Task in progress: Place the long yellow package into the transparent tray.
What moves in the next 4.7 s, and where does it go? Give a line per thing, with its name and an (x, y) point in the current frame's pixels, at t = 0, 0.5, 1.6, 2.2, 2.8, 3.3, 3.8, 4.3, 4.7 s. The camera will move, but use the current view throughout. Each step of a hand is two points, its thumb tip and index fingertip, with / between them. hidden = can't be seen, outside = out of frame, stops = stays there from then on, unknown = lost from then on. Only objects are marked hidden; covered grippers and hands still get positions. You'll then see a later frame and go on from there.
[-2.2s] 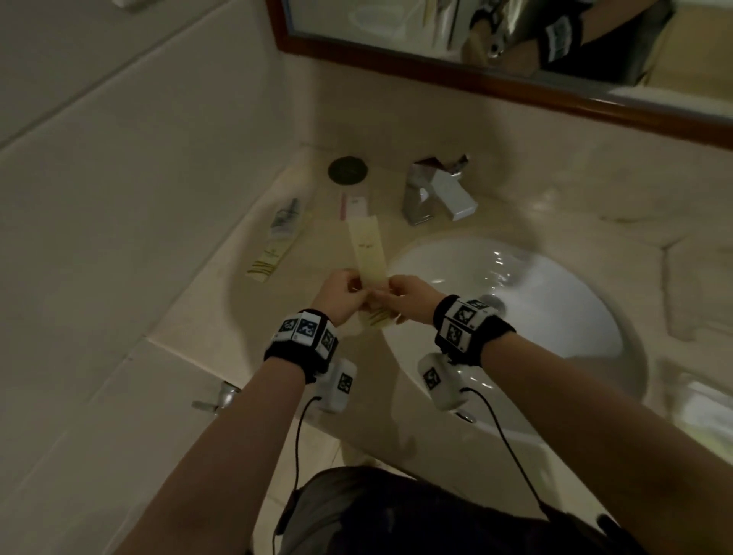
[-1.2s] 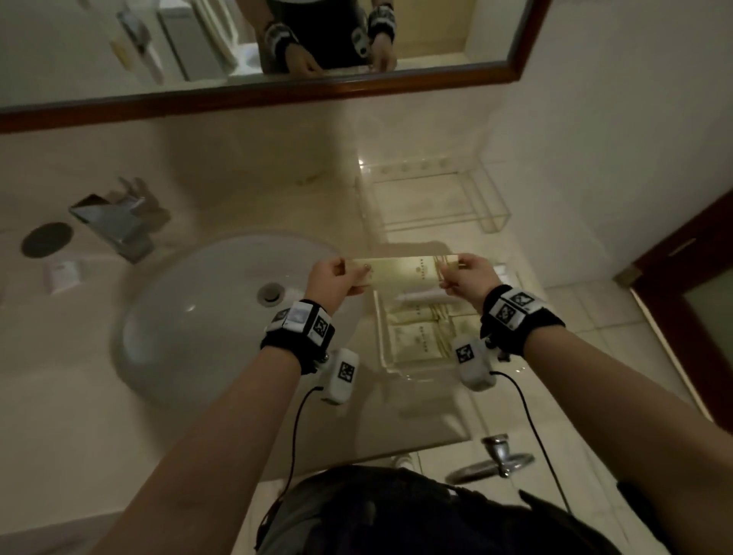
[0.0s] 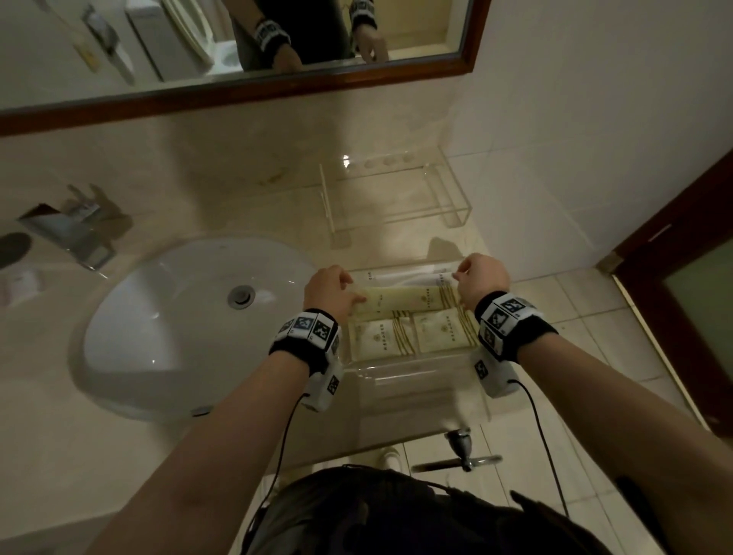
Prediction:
long yellow package: (407, 299) hidden hidden hidden (349, 303) hidden hidden hidden hidden
long yellow package: outside outside outside outside (118, 279) (282, 264) (403, 294) (400, 304) (399, 307)
left hand: (367, 295)/(352, 284) (230, 297)/(232, 302) outside outside (97, 302)/(104, 311) (254, 249)/(251, 250) (372, 292)/(358, 292) (371, 306)/(360, 304) (369, 288)/(350, 277)
right hand: (454, 273)/(459, 276) (278, 260)/(288, 274) outside outside (115, 302)/(135, 299) (314, 292)/(321, 292) (439, 285)/(448, 280) (438, 298)/(449, 290) (435, 291)/(450, 278)

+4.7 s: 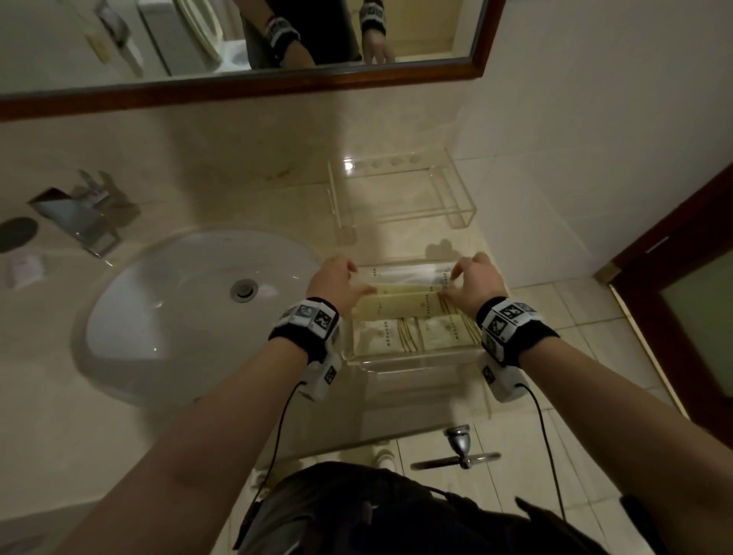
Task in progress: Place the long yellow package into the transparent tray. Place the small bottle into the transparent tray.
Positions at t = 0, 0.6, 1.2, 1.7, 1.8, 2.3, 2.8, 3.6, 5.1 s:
long yellow package: (403, 303) (387, 297) stops
small bottle in clear wrapper: outside outside outside outside outside outside (27, 297) (305, 278) (386, 323)
left hand: (375, 283)/(355, 272) (274, 278)/(262, 287) (73, 304)/(54, 319) outside outside outside (12, 317)/(11, 309) (304, 281)/(299, 268) (372, 340)/(369, 306)
right hand: (439, 288)/(454, 277) (344, 256)/(357, 266) (116, 292)/(126, 289) outside outside outside (28, 289)/(46, 269) (308, 285)/(322, 277) (397, 324)/(417, 319)

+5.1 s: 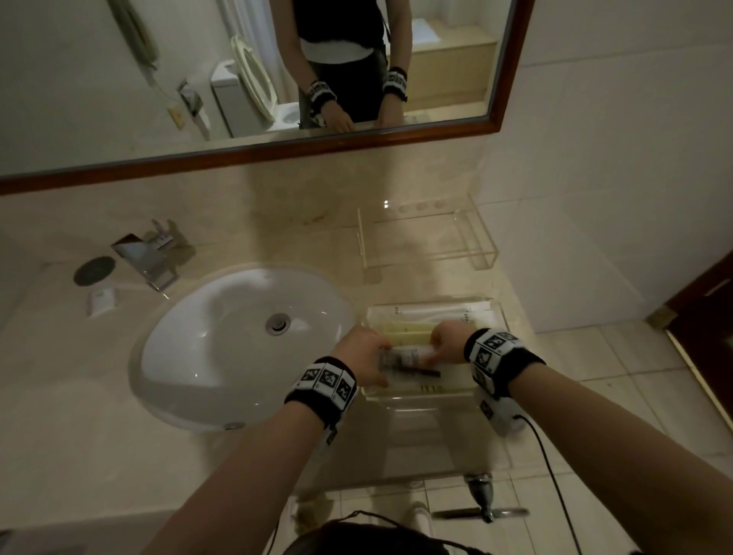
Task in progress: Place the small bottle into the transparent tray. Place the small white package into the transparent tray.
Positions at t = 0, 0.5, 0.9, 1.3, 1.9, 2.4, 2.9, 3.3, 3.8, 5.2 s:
small white package with red stripe: (102, 301) (102, 301) (102, 301) (102, 301) (102, 301) (102, 301) (102, 301) (102, 301) (107, 299) (344, 300)
left hand: (392, 378)/(391, 344) (391, 386)/(387, 349) (397, 374)/(390, 346) (395, 370)/(386, 351) (385, 363)/(380, 357) (339, 306)/(334, 312) (195, 343)/(198, 353) (88, 330)/(90, 340) (106, 288)/(80, 294) (365, 342)/(344, 324)
right hand: (417, 362)/(438, 358) (430, 360)/(442, 349) (430, 355)/(444, 341) (422, 370)/(433, 361) (424, 379)/(438, 369) (409, 307)/(427, 325) (261, 310)/(277, 328) (129, 318)/(152, 329) (122, 309)/(143, 321) (346, 300)/(354, 306)

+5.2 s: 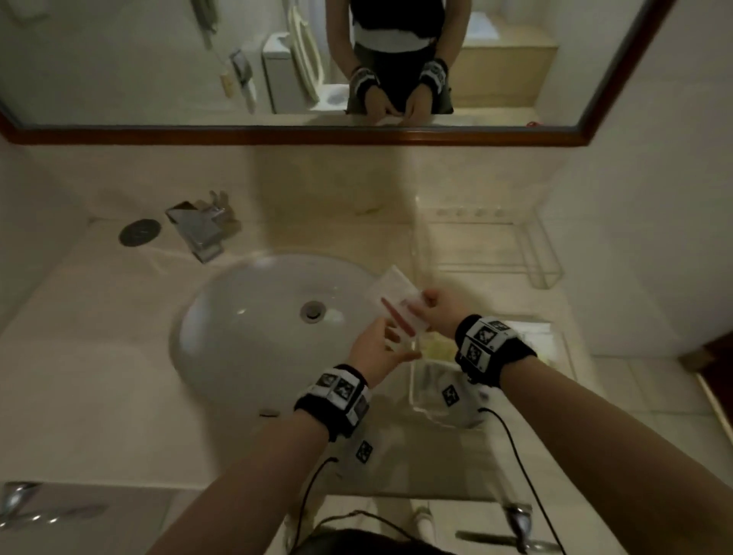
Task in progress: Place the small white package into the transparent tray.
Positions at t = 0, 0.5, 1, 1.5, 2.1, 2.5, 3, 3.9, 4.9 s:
small bottle in clear wrapper: (464, 383) (464, 383) (470, 383) (471, 383) (476, 386) (479, 386) (486, 390) (494, 383) (494, 383)
small white package with red stripe: (400, 302) (507, 348) (515, 339) (529, 391) (538, 396) (542, 396) (530, 394) (554, 390) (554, 390)
left hand: (422, 350)/(398, 327) (462, 393)/(458, 360) (452, 394)/(449, 367) (450, 389)/(447, 367) (454, 378)/(462, 363) (459, 377)/(458, 364) (461, 387)/(461, 374) (463, 378)/(461, 347) (468, 379)/(468, 338)
right hand: (404, 303)/(409, 310) (494, 347)/(504, 353) (511, 336)/(509, 328) (519, 382)/(517, 381) (516, 383)/(514, 367) (523, 372)/(519, 353) (506, 400)/(516, 388) (499, 395)/(493, 349) (493, 388)/(491, 339)

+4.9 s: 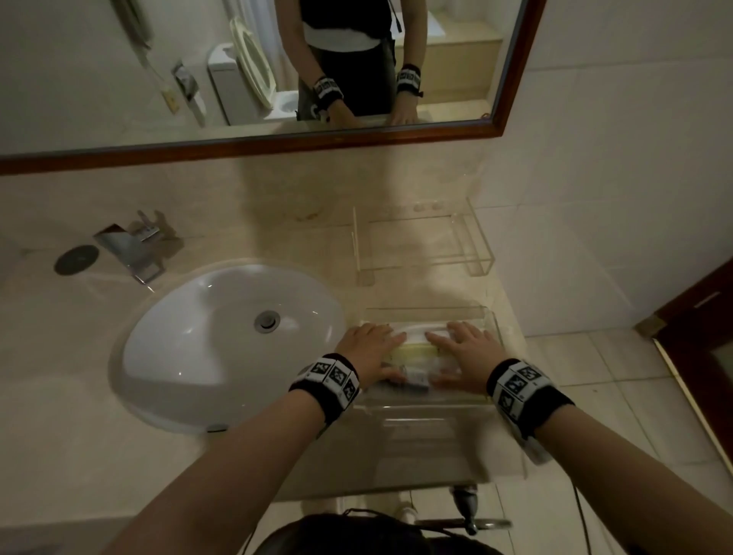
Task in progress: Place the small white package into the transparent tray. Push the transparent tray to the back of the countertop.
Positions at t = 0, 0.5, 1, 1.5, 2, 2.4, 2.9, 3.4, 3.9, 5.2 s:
transparent tray: (426, 359) (426, 359) (426, 359) (425, 362) (429, 341) (429, 311) (428, 307) (428, 302) (426, 286) (416, 236)
left hand: (404, 371)/(405, 331) (401, 383)/(406, 342) (392, 364)/(394, 329) (363, 339)/(346, 339) (363, 326)/(355, 339) (369, 301)/(360, 315) (369, 296)/(361, 309) (414, 337)/(366, 307) (396, 335)/(362, 305) (393, 269)/(356, 285)
right hand: (429, 377)/(427, 330) (430, 388)/(424, 339) (437, 375)/(437, 325) (488, 340)/(504, 332) (487, 332)/(500, 340) (487, 302)/(499, 310) (487, 296)/(497, 305) (460, 340)/(499, 278) (460, 333)/(505, 285) (448, 268)/(473, 281)

